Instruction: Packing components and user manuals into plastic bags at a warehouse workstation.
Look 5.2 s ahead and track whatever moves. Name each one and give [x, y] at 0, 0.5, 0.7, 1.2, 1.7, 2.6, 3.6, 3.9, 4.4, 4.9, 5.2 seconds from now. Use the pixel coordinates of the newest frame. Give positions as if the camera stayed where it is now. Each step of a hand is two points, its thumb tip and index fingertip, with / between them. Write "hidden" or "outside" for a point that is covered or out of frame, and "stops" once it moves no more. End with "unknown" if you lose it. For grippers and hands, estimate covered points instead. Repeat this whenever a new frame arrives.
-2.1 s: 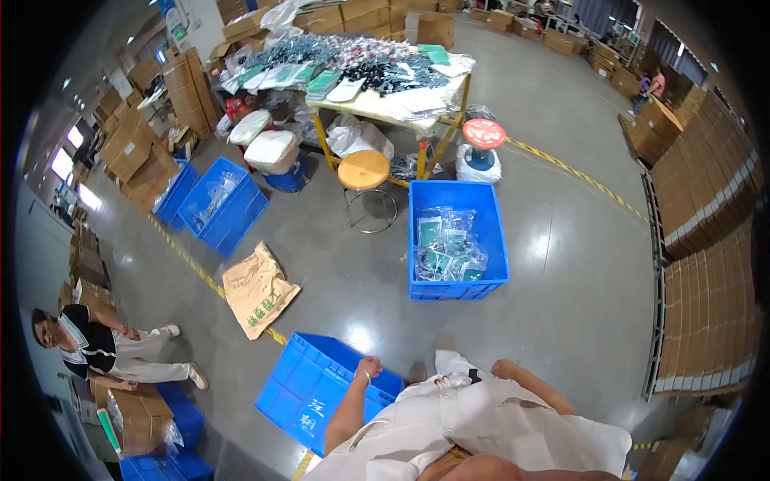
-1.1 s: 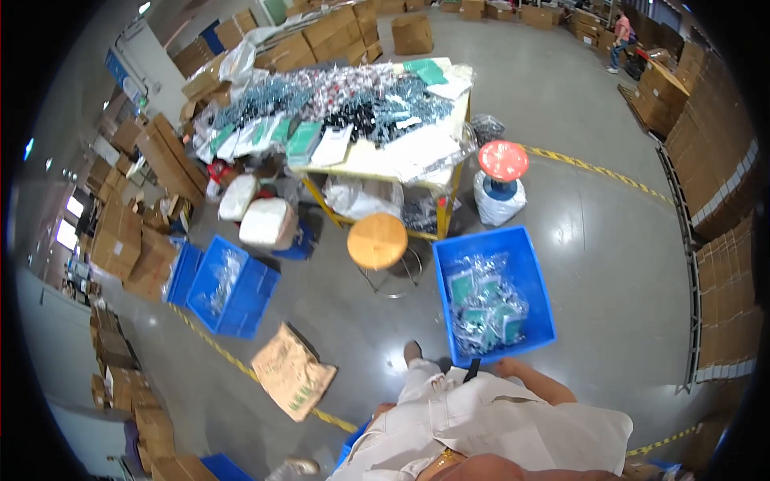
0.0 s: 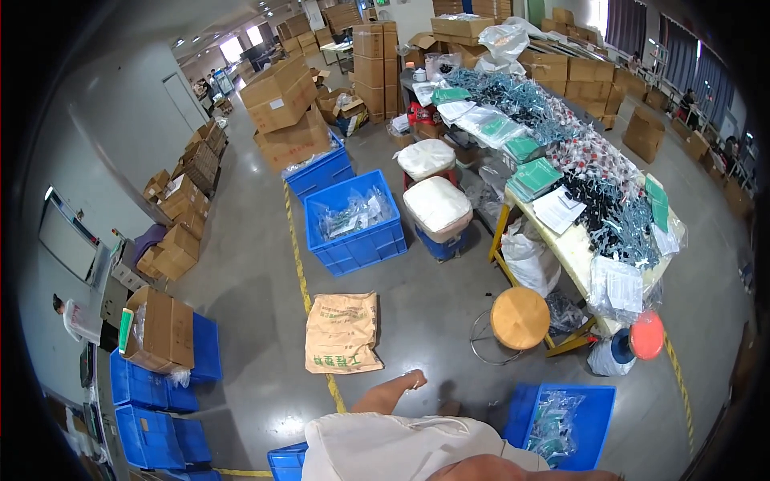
clear plastic bag with green manual and white leaflet: [622, 290] [622, 290] [622, 290] [622, 290] [622, 290] [624, 305] [652, 293] [658, 276] [654, 234] [641, 248] [617, 265]
left hand: [413, 389]/[417, 384] [444, 392]/[450, 388] [481, 391]/[481, 393] [479, 382]/[477, 385] [504, 342]/[500, 347] [573, 307]/[562, 316] [598, 291]/[594, 297] [609, 287]/[607, 290] [602, 231]/[604, 235] [592, 246]/[593, 245] [566, 260]/[567, 260]
right hand: [510, 426]/[510, 431] [523, 433]/[521, 440] [531, 448]/[529, 453] [542, 416]/[540, 417] [583, 384]/[582, 384] [641, 323]/[635, 324] [670, 292]/[664, 287] [674, 282]/[670, 276] [663, 289]/[664, 289] [654, 296]/[651, 289] [632, 286]/[625, 284]

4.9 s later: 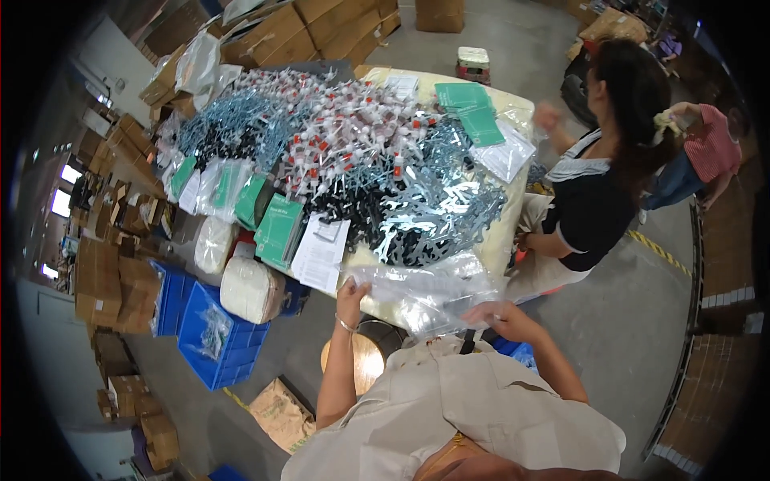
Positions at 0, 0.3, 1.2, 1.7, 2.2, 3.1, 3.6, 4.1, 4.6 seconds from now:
clear plastic bag with green manual and white leaflet: [415, 292] [406, 298] [417, 299] [418, 295] [436, 295] [417, 300] [417, 300] [401, 312] [395, 314]
left hand: [366, 287]/[367, 282] [362, 295]/[362, 294] [376, 289]/[374, 283] [375, 288]/[375, 285] [419, 288]/[416, 275] [436, 303]/[434, 292] [426, 317]/[436, 311] [417, 320]/[430, 309] [419, 320]/[430, 309]
right hand: [484, 321]/[471, 320] [447, 311]/[436, 310] [463, 293]/[456, 294] [468, 289]/[459, 289] [460, 294]/[460, 297] [440, 305]/[434, 297] [439, 325]/[439, 303] [434, 330]/[436, 308] [434, 329]/[435, 309]

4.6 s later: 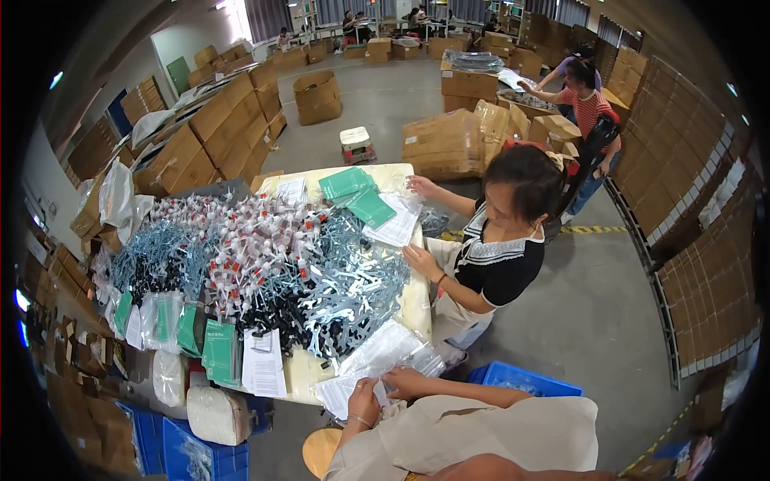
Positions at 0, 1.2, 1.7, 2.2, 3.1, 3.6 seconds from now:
clear plastic bag with green manual and white leaflet: [346, 394] [344, 392] [342, 391] [349, 391] [309, 389] [312, 393]
left hand: [370, 393]/[376, 380] [376, 388]/[382, 376] [377, 389]/[383, 377] [373, 392]/[372, 373] [326, 402]/[316, 377] [331, 405]/[323, 380]
right hand: [390, 396]/[384, 379] [390, 392]/[384, 377] [390, 391]/[381, 378] [392, 399]/[389, 386] [347, 323]/[345, 314] [349, 314]/[347, 307]

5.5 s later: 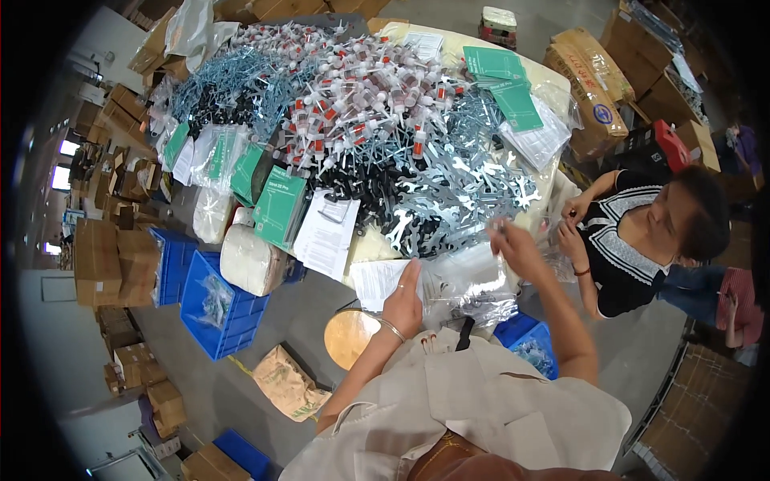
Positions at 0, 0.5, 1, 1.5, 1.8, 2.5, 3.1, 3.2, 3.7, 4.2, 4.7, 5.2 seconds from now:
clear plastic bag with green manual and white leaflet: [385, 285] [416, 290] [413, 285] [372, 328] [382, 340] [451, 306] [454, 309] [456, 306] [435, 310] [411, 300] [413, 287] [410, 283]
flat silver wrench: [497, 228] [467, 299] [468, 272] [376, 304] [363, 309] [522, 329] [499, 329] [497, 328] [463, 311] [424, 301] hidden hidden
left hand: [413, 298]/[417, 264] [446, 316]/[458, 283] [398, 316]/[372, 288] [364, 354]/[307, 347] [365, 320]/[338, 277] [458, 328]/[452, 328] [499, 336]/[491, 334] [493, 336]/[484, 334] [494, 339]/[488, 334] [462, 319]/[460, 314] [435, 299]/[432, 300] [433, 290]/[428, 291]
right hand: [490, 233]/[492, 236] [472, 306]/[466, 298] [484, 282]/[484, 263] [395, 299]/[382, 293] [375, 319]/[368, 305] [515, 338]/[504, 333] [497, 328]/[489, 341] [502, 325]/[494, 336] [466, 308]/[454, 304] [430, 320]/[428, 316] [443, 320]/[441, 318] [495, 159]/[495, 146]

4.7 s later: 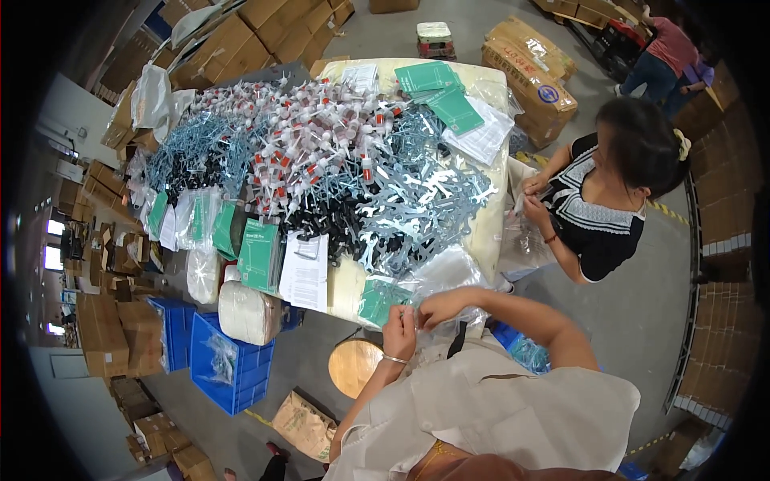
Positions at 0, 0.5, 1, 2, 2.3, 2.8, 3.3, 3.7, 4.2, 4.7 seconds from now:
clear plastic bag with green manual and white leaflet: [389, 304] [385, 300] [383, 297] [380, 304] [380, 306] [377, 309] stops
small metal hex key: hidden hidden [444, 146] [435, 184] hidden hidden hidden hidden hidden hidden
small black tool: hidden hidden hidden hidden hidden hidden [347, 200] [358, 218] [447, 319] [378, 300]
left hand: [410, 309]/[408, 312] [407, 302]/[404, 305] [421, 300]/[417, 299] [428, 306]/[424, 305] [429, 308]/[425, 308] [427, 314]/[422, 313] [425, 310]/[421, 310] [427, 311]/[423, 310] [423, 308]/[423, 299] [417, 311]/[417, 298]
right hand: [425, 329]/[425, 328] [445, 167]/[442, 155] [447, 159]/[445, 152] [424, 168]/[426, 175] [359, 224]/[364, 214] [366, 218]/[364, 210] [358, 206]/[352, 203] [357, 208]/[351, 199] [437, 316]/[432, 318] [403, 318]/[396, 310]

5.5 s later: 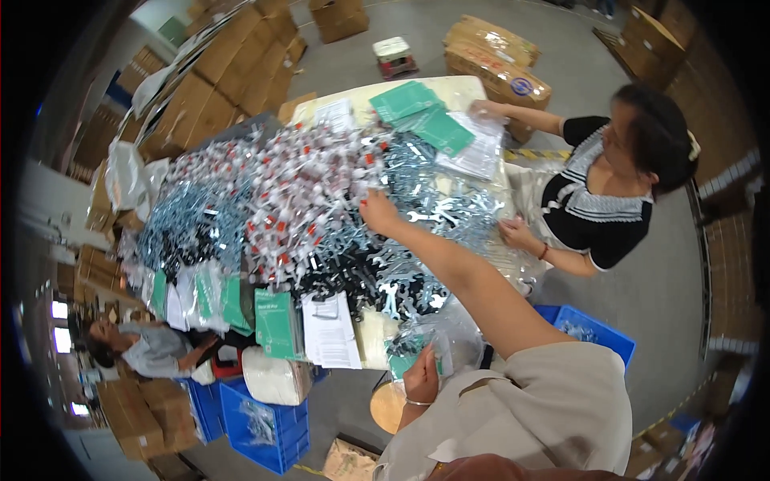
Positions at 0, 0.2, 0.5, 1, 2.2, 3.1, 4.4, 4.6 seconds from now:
clear plastic bag with green manual and white leaflet: [416, 352] [425, 350] [430, 344] [451, 353] [415, 374] [601, 384] hidden hidden
small bottle with red label: [359, 192] [390, 230] [465, 322] [471, 358] hidden hidden hidden hidden
left hand: [433, 357]/[432, 347] [427, 354]/[426, 345] [419, 341]/[420, 333] [425, 334]/[420, 325] [382, 372]/[385, 365] [508, 348]/[513, 345] [420, 368]/[418, 364] [377, 351]/[368, 345]
right hand: [362, 205]/[370, 196] [386, 213]/[390, 216] [453, 302]/[450, 315] [476, 332]/[466, 338] [461, 383]/[462, 376] [610, 397]/[610, 395] [513, 359]/[510, 352] [495, 361]/[492, 351]

